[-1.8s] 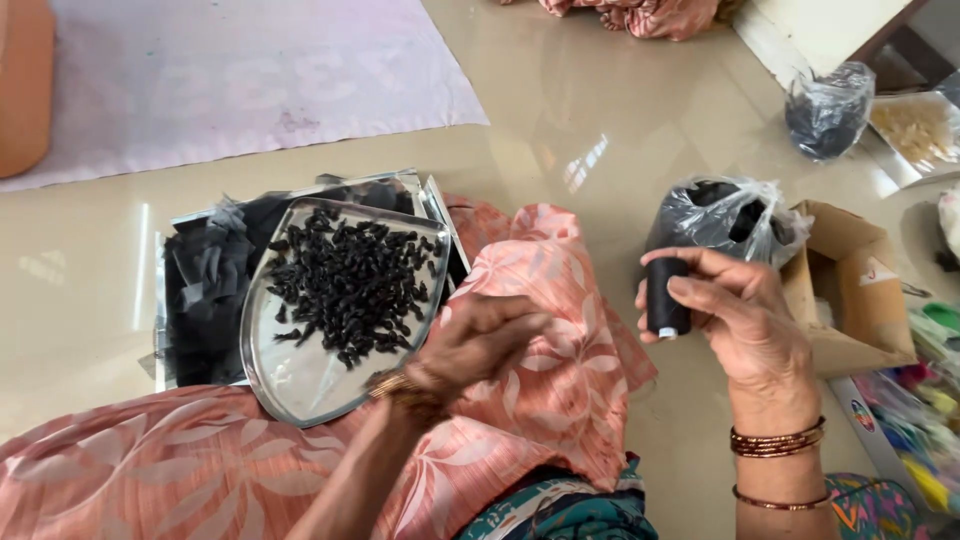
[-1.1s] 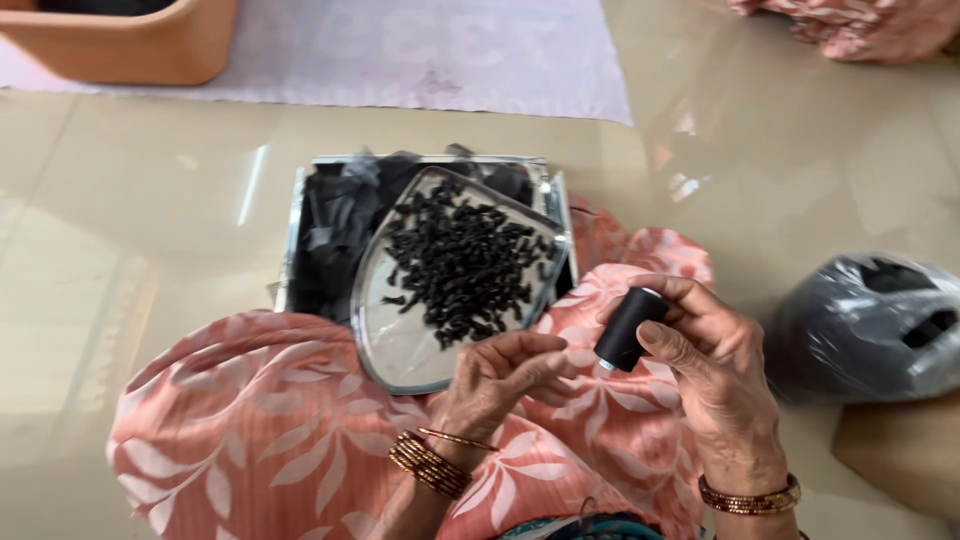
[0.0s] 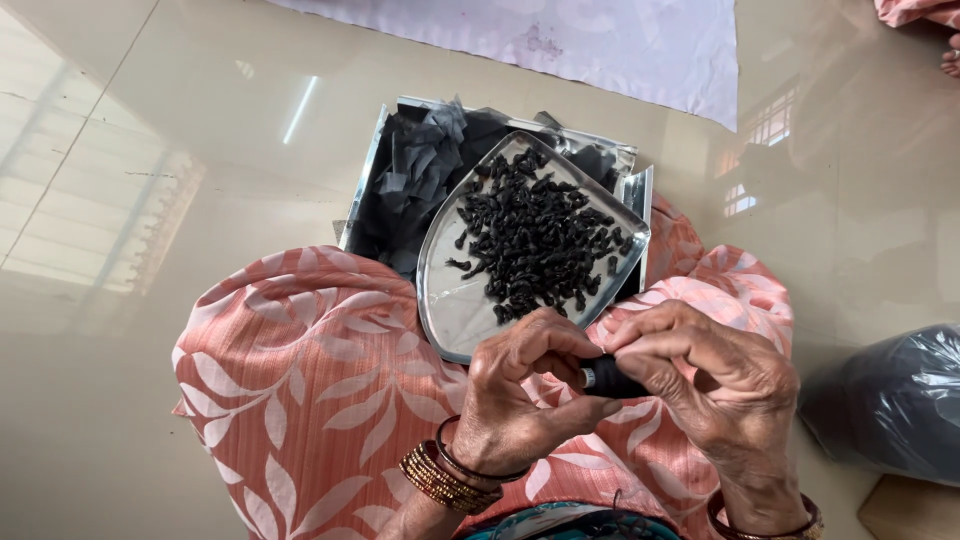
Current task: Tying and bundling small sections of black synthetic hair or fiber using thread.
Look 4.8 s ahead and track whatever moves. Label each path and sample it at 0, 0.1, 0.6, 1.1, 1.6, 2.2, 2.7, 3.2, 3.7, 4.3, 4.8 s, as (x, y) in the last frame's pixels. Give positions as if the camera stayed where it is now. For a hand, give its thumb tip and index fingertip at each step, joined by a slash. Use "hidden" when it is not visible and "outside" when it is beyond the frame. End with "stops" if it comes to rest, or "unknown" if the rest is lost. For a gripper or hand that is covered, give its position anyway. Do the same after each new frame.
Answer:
black thread spool: (619, 376) (626, 381) (594, 333) (697, 336) (755, 523) (814, 535) (814, 535) (814, 535) hidden hidden hidden
left hand: (616, 407)/(594, 357) (610, 410)/(590, 362) (564, 374)/(550, 331) (675, 354)/(662, 316) (757, 524)/(749, 494) (732, 373)/(738, 398) (650, 383)/(657, 406) (623, 287)/(621, 303) (611, 283)/(600, 288) (556, 224)/(548, 235) (520, 230)/(514, 236)
right hand: (619, 360)/(625, 351) (628, 338)/(634, 342) (626, 357)/(624, 365) (767, 450)/(752, 472) (848, 520)/(828, 522) (684, 465)/(692, 446) (598, 443)/(592, 423) outside (656, 338)/(644, 334) (713, 244)/(705, 242) (688, 355)/(680, 329)

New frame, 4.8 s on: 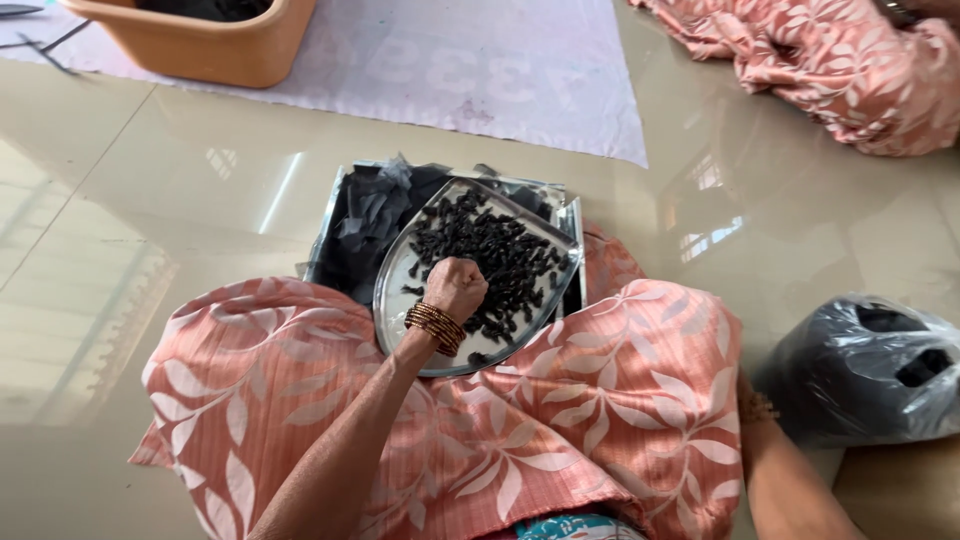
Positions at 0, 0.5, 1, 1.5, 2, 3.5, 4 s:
left hand: (478, 281)/(473, 286) (461, 312)/(454, 320) (494, 340)/(488, 344) (370, 340)/(366, 354) (464, 285)/(465, 257) (427, 340)/(427, 336) (427, 343)/(424, 345)

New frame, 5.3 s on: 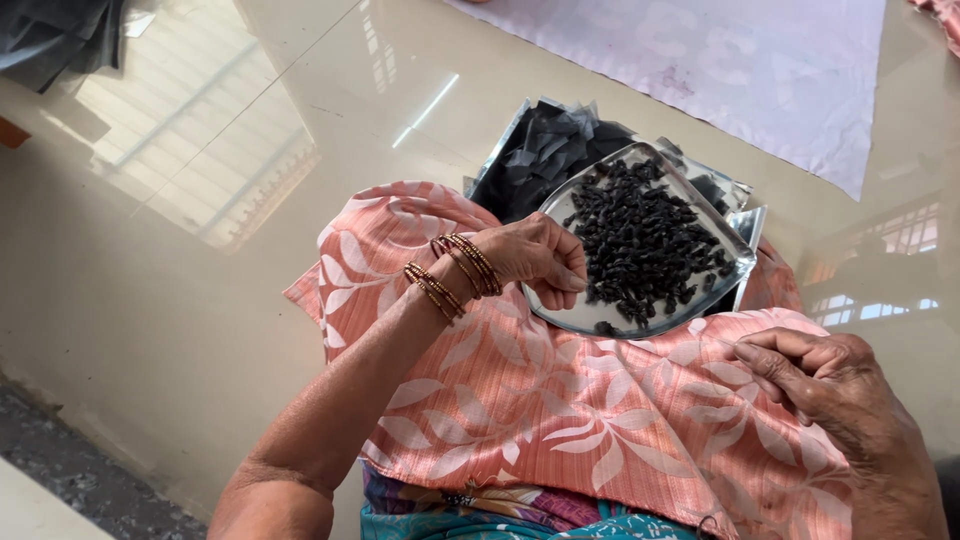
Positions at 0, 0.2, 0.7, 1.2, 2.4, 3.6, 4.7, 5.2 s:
left hand: (583, 284)/(577, 289) (593, 289)/(590, 293) (628, 320)/(617, 325) (630, 319)/(622, 322) (646, 279)/(641, 291) (640, 301)/(636, 307) (641, 287)/(630, 292) (635, 272)/(625, 273)
right hand: (747, 358)/(737, 355) (754, 374)/(740, 372) (793, 454)/(772, 448) (746, 288)/(736, 283) (660, 277)/(655, 268) (675, 330)/(657, 281) (657, 274)/(648, 274) (668, 288)/(652, 298)

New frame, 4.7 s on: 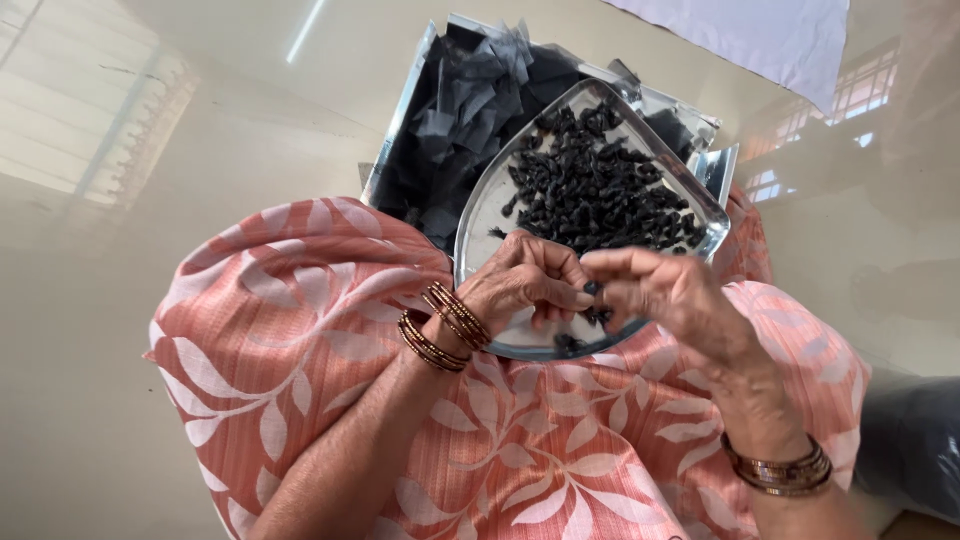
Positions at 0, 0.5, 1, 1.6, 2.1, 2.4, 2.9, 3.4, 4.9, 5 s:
small black fiber bundle: (593, 295) (577, 275) (586, 281) (585, 290) (583, 296) (578, 273) (580, 287) (584, 287) (579, 297) (572, 284)
left hand: (585, 298)/(572, 302) (576, 271)/(564, 272) (578, 273)/(568, 272) (582, 284)/(585, 284) (580, 288)/(570, 289) (570, 268)/(564, 267) (575, 281)/(569, 287) stops
right hand: (605, 284)/(592, 274) (618, 295)/(599, 303) (590, 298)/(574, 309) (598, 298)/(589, 316) (578, 303)/(566, 316) (596, 263)/(585, 275) (606, 257)/(597, 270) (595, 254)/(585, 264) (581, 251)/(569, 261) (588, 254)/(576, 266)

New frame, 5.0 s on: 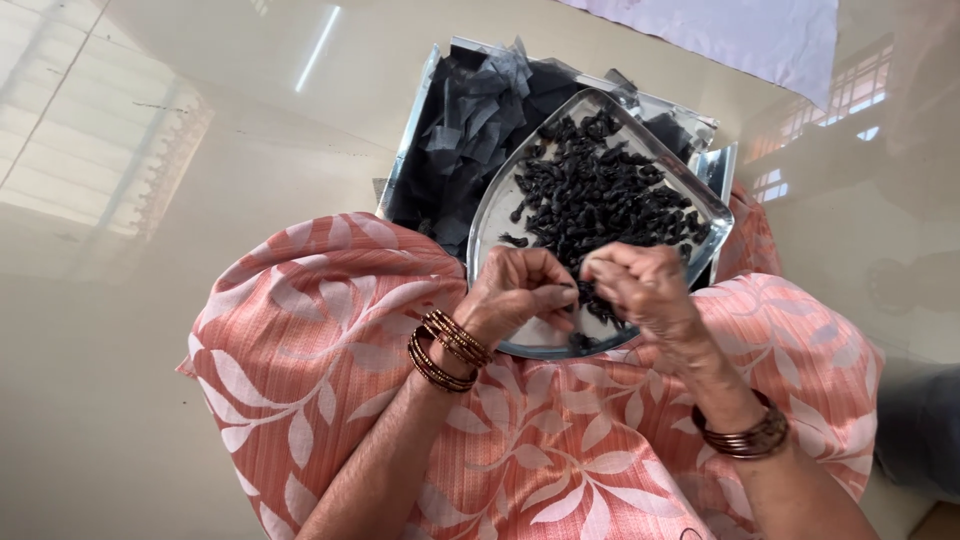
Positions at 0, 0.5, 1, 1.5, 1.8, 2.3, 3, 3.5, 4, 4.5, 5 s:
small black fiber bundle: (576, 297) (569, 275) (579, 289) (589, 306) (585, 271) (549, 246) (576, 264) (582, 278) (584, 276) (574, 264) (544, 241)
left hand: (575, 296)/(571, 295) (561, 270)/(562, 261) (564, 281)/(562, 273) (574, 295)/(578, 286) (569, 275)/(578, 268) (538, 244)/(540, 239) (561, 263)/(564, 260) (570, 276)/(569, 275) (567, 271)/(562, 266) (563, 267)/(571, 269) (531, 236)/(535, 231)
right hand: (590, 268)/(579, 279) (635, 273)/(624, 277) (597, 297)/(575, 261) (616, 309)/(568, 269) (606, 301)/(590, 281) (758, 289)/(766, 280) (641, 271)/(617, 277) (619, 253)/(600, 263) (603, 281)/(574, 250) (596, 297)/(585, 271) (716, 301)/(701, 286)

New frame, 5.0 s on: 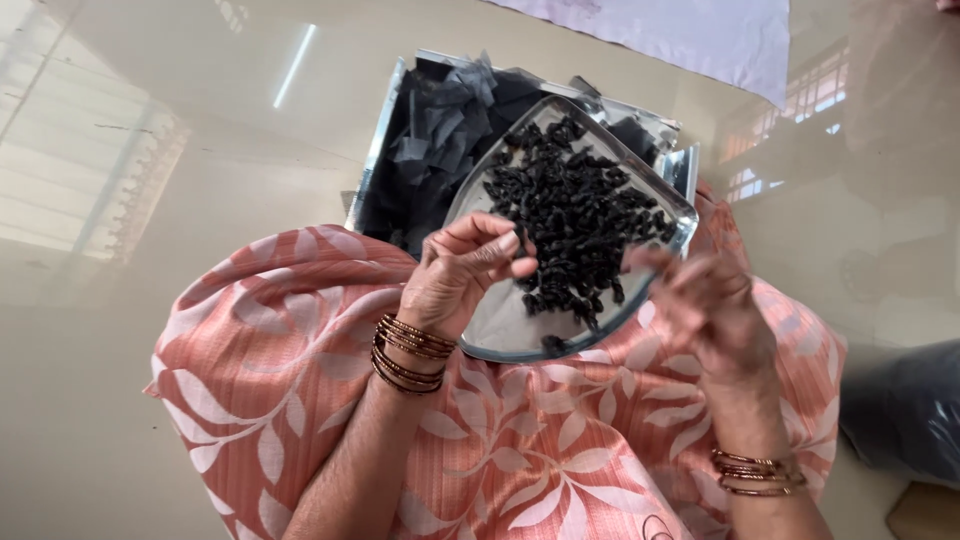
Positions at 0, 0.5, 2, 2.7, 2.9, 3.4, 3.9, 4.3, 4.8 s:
small black fiber bundle: (519, 240) (563, 299) (560, 289) (546, 278) (535, 278) (515, 268) (501, 261) (505, 258) (536, 296)
left hand: (506, 235)/(510, 231) (548, 297)/(553, 294) (554, 285)/(554, 281) (543, 276)/(543, 275) (541, 278)/(537, 276) (527, 266)/(519, 269) (514, 264)/(506, 266) (517, 257)/(513, 259) (549, 306)/(548, 298)
right hand: (691, 292)/(676, 278) (659, 275)/(643, 274) (586, 289)/(583, 273) (565, 284)/(560, 273) (561, 284)/(553, 275) (589, 265)/(580, 266) (568, 272)/(560, 284) (558, 297)/(548, 314) (578, 247)/(571, 260)

